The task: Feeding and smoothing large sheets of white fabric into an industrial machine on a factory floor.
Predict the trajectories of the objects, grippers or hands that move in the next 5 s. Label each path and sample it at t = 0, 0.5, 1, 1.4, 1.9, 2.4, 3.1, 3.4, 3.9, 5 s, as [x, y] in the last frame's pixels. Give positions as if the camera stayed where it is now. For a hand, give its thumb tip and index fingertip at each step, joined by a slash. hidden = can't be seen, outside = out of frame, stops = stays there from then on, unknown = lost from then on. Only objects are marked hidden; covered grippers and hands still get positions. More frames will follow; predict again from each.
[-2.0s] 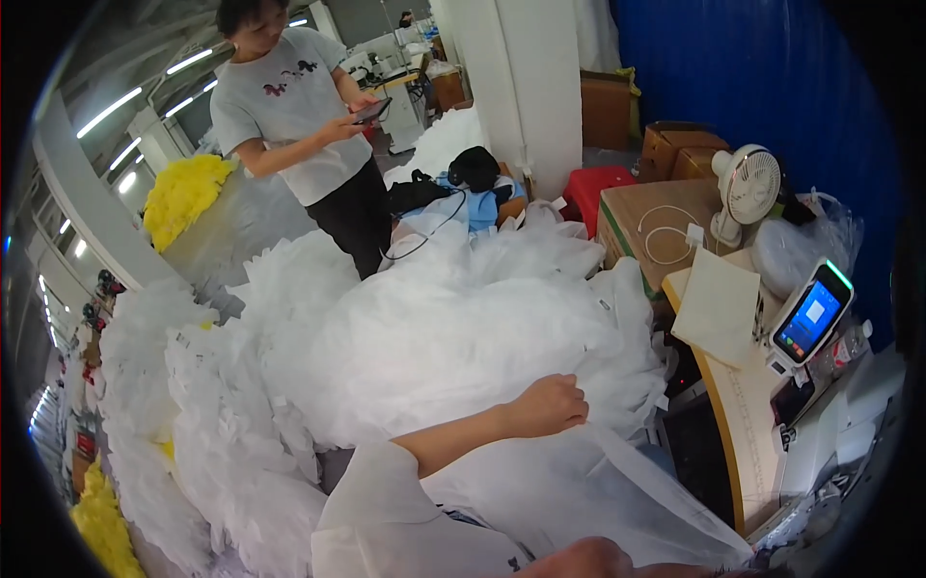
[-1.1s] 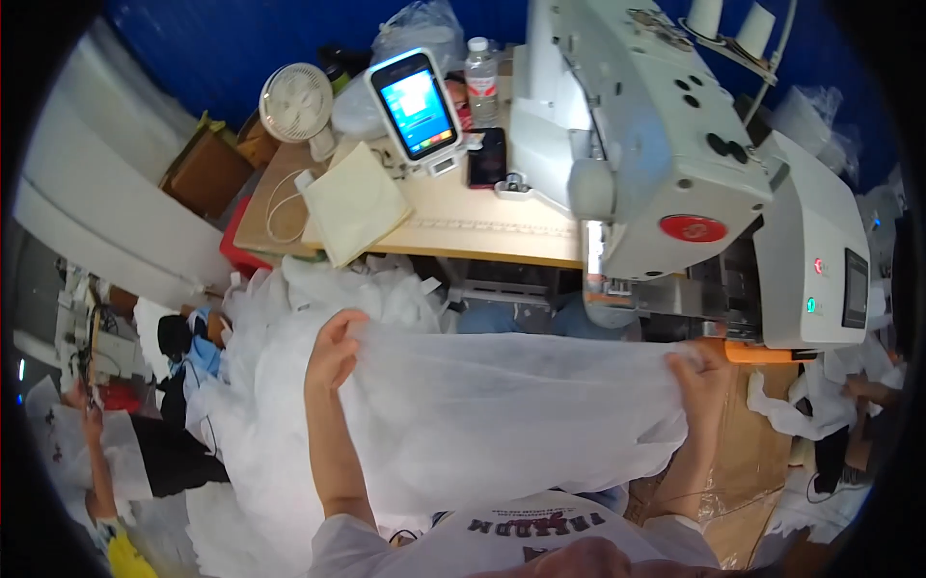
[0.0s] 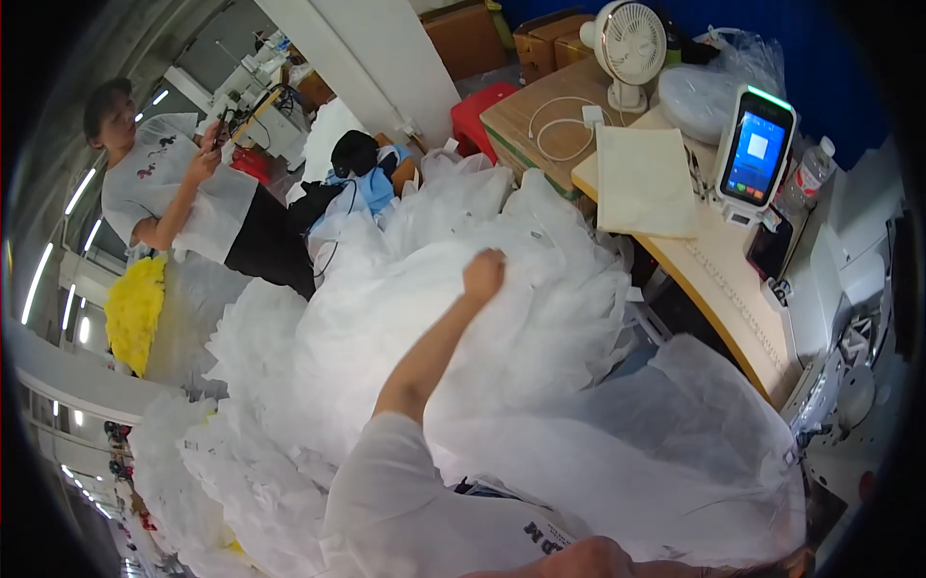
sheer white fabric sheet: [651, 455] [636, 454] [649, 488] outside stops
sheer white fabric sheet: hidden hidden hidden [483, 389] [598, 455] [653, 502] [672, 455] [658, 444] [609, 428] [660, 474]
left hand: [505, 267]/[506, 261] [524, 314]/[523, 282] [509, 268]/[511, 255] [506, 336]/[508, 319] [577, 376]/[583, 372] [684, 393]/[679, 397] [697, 359]/[699, 359] [656, 353]/[660, 344] [486, 276]/[478, 282] [613, 301]/[608, 300]
right hand: [780, 512]/[794, 518] [683, 530]/[688, 521] outside [551, 363]/[561, 340] [704, 464]/[716, 456] [767, 553]/[763, 521] [784, 472]/[779, 471] [765, 481]/[768, 476] [782, 491]/[788, 484] [801, 529]/[797, 537]

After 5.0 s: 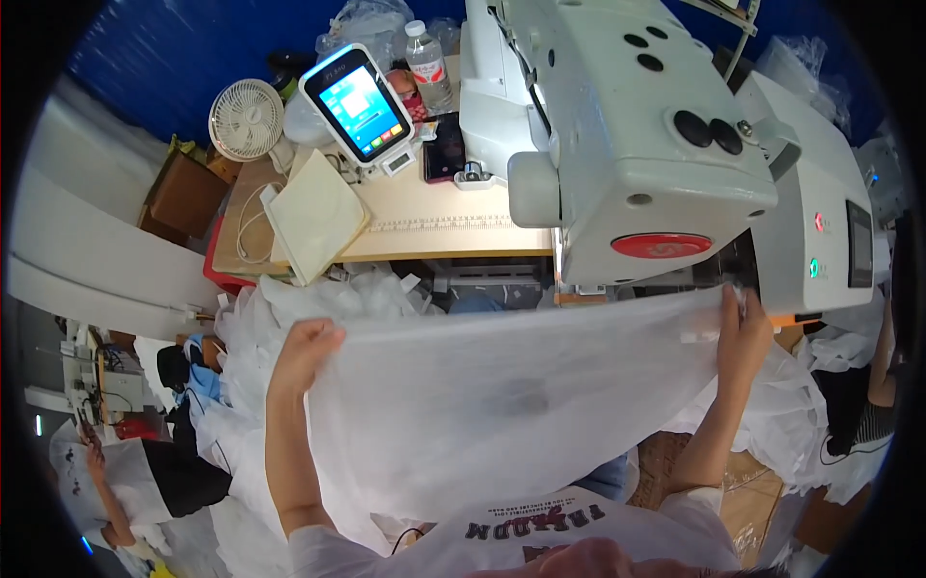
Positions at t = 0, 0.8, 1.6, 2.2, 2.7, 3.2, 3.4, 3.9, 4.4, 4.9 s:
sheer white fabric sheet: [506, 405] [517, 389] [468, 403] [372, 428] [500, 427] [529, 385] [504, 382] [430, 414] [444, 387] [479, 391]
left hand: [343, 332]/[340, 335] [349, 318]/[345, 323] [355, 385]/[348, 379] [269, 358]/[278, 365] [336, 332]/[329, 342] [382, 310]/[371, 324] [375, 322]/[371, 325] [313, 389]/[312, 388] [302, 310]/[300, 308] [336, 305]/[331, 312]
right hand: [724, 290]/[732, 296] [733, 279]/[740, 283] [736, 279]/[742, 278] [639, 289]/[652, 267] [696, 336]/[708, 332] [731, 277]/[736, 290] [724, 262]/[733, 265] [673, 290]/[689, 267] [608, 300]/[630, 274] [681, 312]/[688, 316]

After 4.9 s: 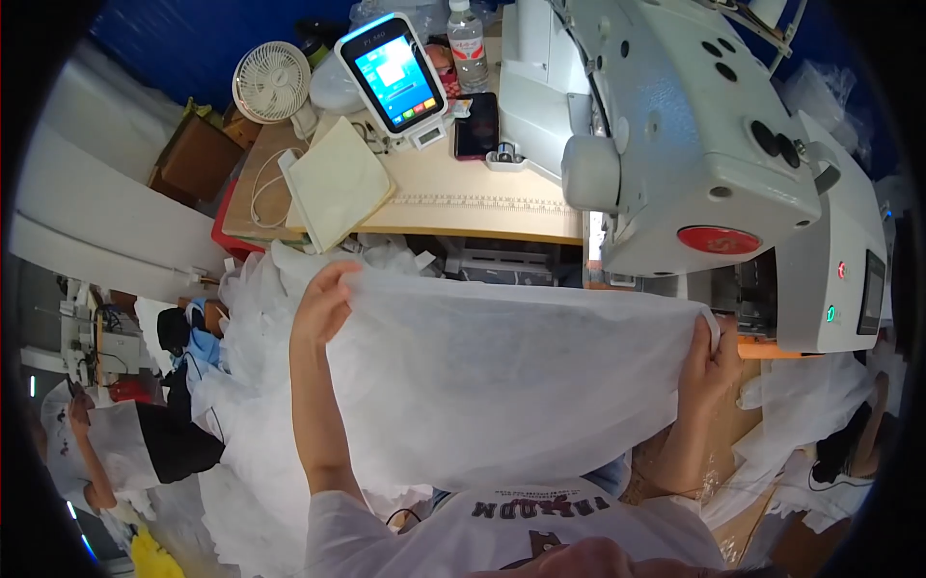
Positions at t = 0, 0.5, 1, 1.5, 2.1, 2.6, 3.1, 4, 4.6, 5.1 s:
sheer white fabric sheet: [506, 376] [542, 378] [524, 376] [493, 388] [567, 406] [760, 433] stops
sheer white fabric sheet: hidden hidden hidden hidden [337, 394] [406, 387] [521, 390] [492, 363] [440, 383] [509, 402]
left hand: [354, 277]/[348, 284] [429, 288]/[410, 302] [321, 329]/[310, 323] [324, 327]/[302, 303] [336, 300]/[349, 305] [364, 378]/[355, 341] [471, 332]/[473, 320] [366, 319]/[367, 323] [281, 348]/[281, 338] [342, 319]/[347, 322]
right hand: [698, 317]/[704, 322] [740, 286]/[746, 299] [764, 285]/[763, 280] [617, 370]/[626, 347] [749, 373]/[753, 359] [464, 345]/[462, 338] [637, 339]/[638, 339] [658, 288]/[652, 294] [654, 291]/[670, 275] [724, 362]/[719, 348]

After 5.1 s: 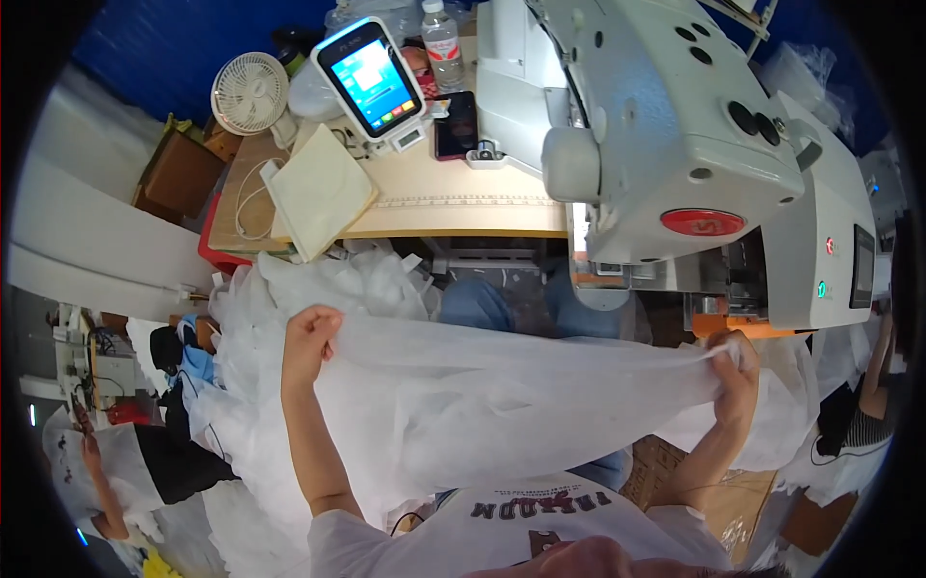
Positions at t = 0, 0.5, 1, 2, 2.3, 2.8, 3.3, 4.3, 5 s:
sheer white fabric sheet: [506, 397] [542, 358] [518, 382] [509, 388] [512, 375] [521, 372] [480, 381] [511, 370] [522, 379]
left hand: [335, 325]/[340, 327] [392, 301]/[374, 321] [380, 413]/[375, 414] [343, 322]/[341, 317] [342, 303]/[336, 311] [395, 301]/[389, 308] [331, 351]/[331, 353] [363, 310]/[357, 319] [354, 336]/[347, 342]
right hand: [720, 343]/[713, 330] [727, 285]/[741, 270] [733, 268]/[745, 251] [698, 331]/[696, 329] [689, 291]/[698, 292] [742, 264]/[746, 263] [669, 279]/[688, 262] [686, 296]/[689, 296] [742, 256]/[746, 250]

